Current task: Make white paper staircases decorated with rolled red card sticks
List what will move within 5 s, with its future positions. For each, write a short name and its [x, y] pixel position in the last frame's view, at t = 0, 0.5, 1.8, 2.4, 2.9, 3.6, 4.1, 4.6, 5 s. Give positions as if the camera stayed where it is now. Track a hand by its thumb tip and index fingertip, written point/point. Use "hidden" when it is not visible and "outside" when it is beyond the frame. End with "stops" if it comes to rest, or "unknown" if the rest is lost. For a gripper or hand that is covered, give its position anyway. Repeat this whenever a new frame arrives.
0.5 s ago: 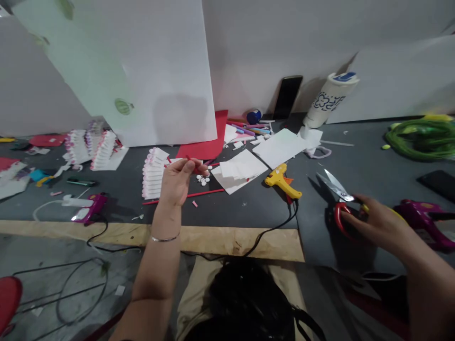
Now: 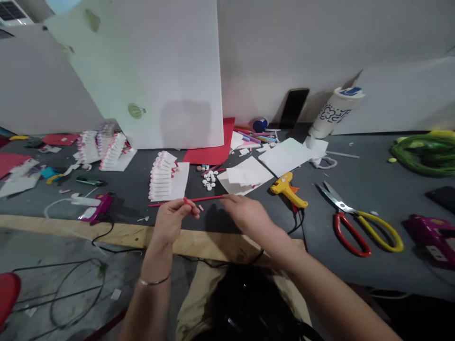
yellow glue gun: [286, 189] [286, 189] [286, 189] [286, 189] [286, 189] [284, 186] [310, 177] [290, 200] [282, 203]
long rolled red card stick: [191, 200] [175, 202] [262, 150] stops
short rolled red card stick: [191, 205] [201, 214] [245, 197] [252, 194] [254, 194] [249, 191] [251, 190] [253, 182] [255, 182]
left hand: [194, 205]/[191, 208] [206, 217]/[202, 220] [250, 201]/[249, 200] [255, 195]/[253, 191] [257, 200]/[252, 202] [251, 195]/[248, 195] [252, 194]/[252, 193] [254, 185]/[253, 184] [254, 186]/[255, 183]
right hand: [233, 207]/[224, 202] [217, 202]/[214, 202] [254, 198]/[251, 201] [256, 197]/[254, 205] [255, 198]/[254, 196] [287, 196]/[293, 188] [300, 189]/[304, 183] [279, 206]/[282, 209] [272, 210]/[282, 214]

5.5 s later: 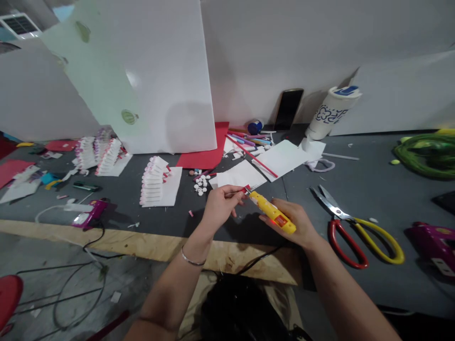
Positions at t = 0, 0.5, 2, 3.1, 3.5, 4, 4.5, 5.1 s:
yellow glue gun: [271, 211] [276, 209] [272, 193] stops
short rolled red card stick: [245, 189] [245, 190] [247, 198] [251, 209] [248, 209] [254, 213] [247, 211] [230, 202]
left hand: [243, 194]/[245, 191] [242, 195]/[244, 192] [246, 201]/[247, 200] [254, 212]/[255, 209] [253, 214]/[254, 209] [250, 216]/[255, 212] [243, 210]/[246, 209] [235, 201]/[237, 199]
right hand: [261, 218]/[273, 222] [264, 215]/[276, 220] [275, 201]/[274, 188] [259, 211]/[257, 212] [259, 211]/[257, 213] [256, 213]/[255, 216] [249, 215]/[245, 211] [253, 209]/[248, 208]

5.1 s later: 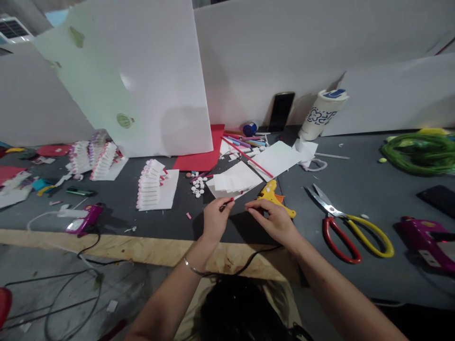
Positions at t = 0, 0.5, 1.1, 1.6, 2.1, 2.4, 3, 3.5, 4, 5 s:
right hand: [250, 210]/[245, 208] [251, 210]/[245, 209] [253, 198]/[243, 190] [242, 191]/[235, 182] [239, 192]/[234, 182] [239, 192]/[234, 181] [241, 194]/[232, 182] [238, 191]/[232, 183] [237, 191]/[232, 182] [238, 193]/[228, 186]

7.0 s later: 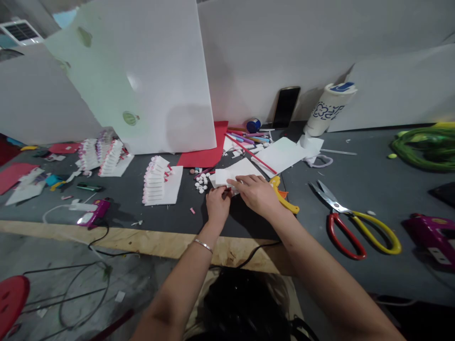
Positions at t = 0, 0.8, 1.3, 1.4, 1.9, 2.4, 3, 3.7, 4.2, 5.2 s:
left hand: [228, 193]/[230, 191] [229, 193]/[230, 191] [231, 192]/[232, 193] [232, 193]/[233, 193] [229, 193]/[234, 192] [232, 193]/[236, 190] [233, 191]/[235, 189] [234, 191]/[236, 189] [235, 191]/[236, 190] [217, 195]/[221, 193]
right hand: [241, 190]/[228, 181] [253, 184]/[237, 170] [279, 189]/[264, 174] [278, 193]/[263, 179] [243, 186]/[239, 184] [242, 185]/[239, 182] [243, 186]/[239, 182] [252, 186]/[242, 178] [251, 186]/[246, 180] [269, 181]/[262, 175]

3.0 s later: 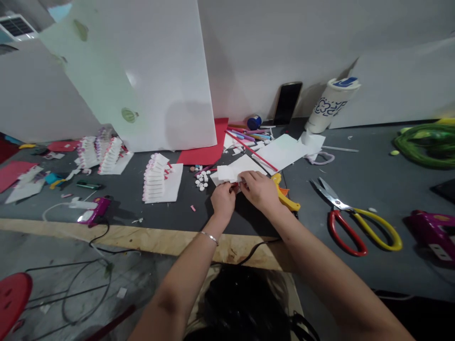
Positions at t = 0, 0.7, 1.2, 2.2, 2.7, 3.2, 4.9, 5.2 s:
plain white paper staircase: [235, 171] [235, 171] [235, 171] [237, 174] [230, 174] [224, 174] [226, 192] [226, 196]
left hand: [234, 188]/[235, 187] [235, 189]/[236, 187] [235, 189]/[236, 188] [218, 193]/[221, 190] [214, 189]/[212, 184] [199, 186]/[196, 183] [210, 181]/[218, 179] [212, 184]/[223, 178]
right hand: [243, 183]/[239, 180] [252, 183]/[242, 176] [251, 184]/[247, 177] [269, 178]/[263, 172] [269, 179]/[260, 173] [266, 181]/[259, 174] [240, 188]/[241, 186] [243, 185]/[243, 175]

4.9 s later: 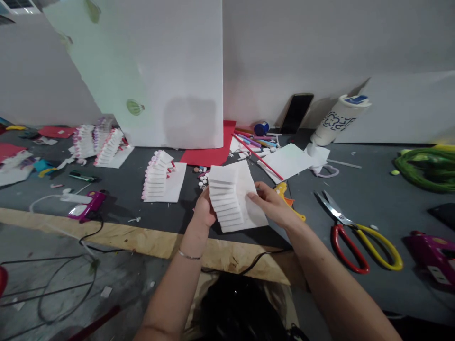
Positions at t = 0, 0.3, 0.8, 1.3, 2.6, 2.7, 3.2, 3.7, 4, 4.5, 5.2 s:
short rolled red card stick: hidden hidden hidden hidden [223, 193] [223, 192] [222, 194] [211, 196] [212, 195] [223, 207] [225, 220]
plain white paper staircase: [233, 197] [233, 201] [237, 210] [239, 209] [241, 201] [241, 198] [235, 188] [230, 190] [234, 187] [232, 185] [227, 183]
left hand: [216, 184]/[224, 182] [218, 187]/[229, 182] [232, 192]/[235, 192] [227, 191]/[224, 179] [221, 198]/[224, 198] [221, 196]/[224, 197] [220, 197]/[224, 197] [211, 199]/[214, 199] [214, 200]/[213, 199] [226, 211]/[221, 209] [217, 204]/[217, 206]
right hand: [248, 194]/[248, 192] [252, 192]/[252, 181] [255, 191]/[250, 184] [255, 195]/[250, 193] [242, 201]/[242, 192] [245, 197]/[243, 189] [236, 210]/[236, 186] [240, 214]/[228, 189] [250, 207]/[232, 184] [243, 197]/[233, 178] [245, 191]/[229, 172]

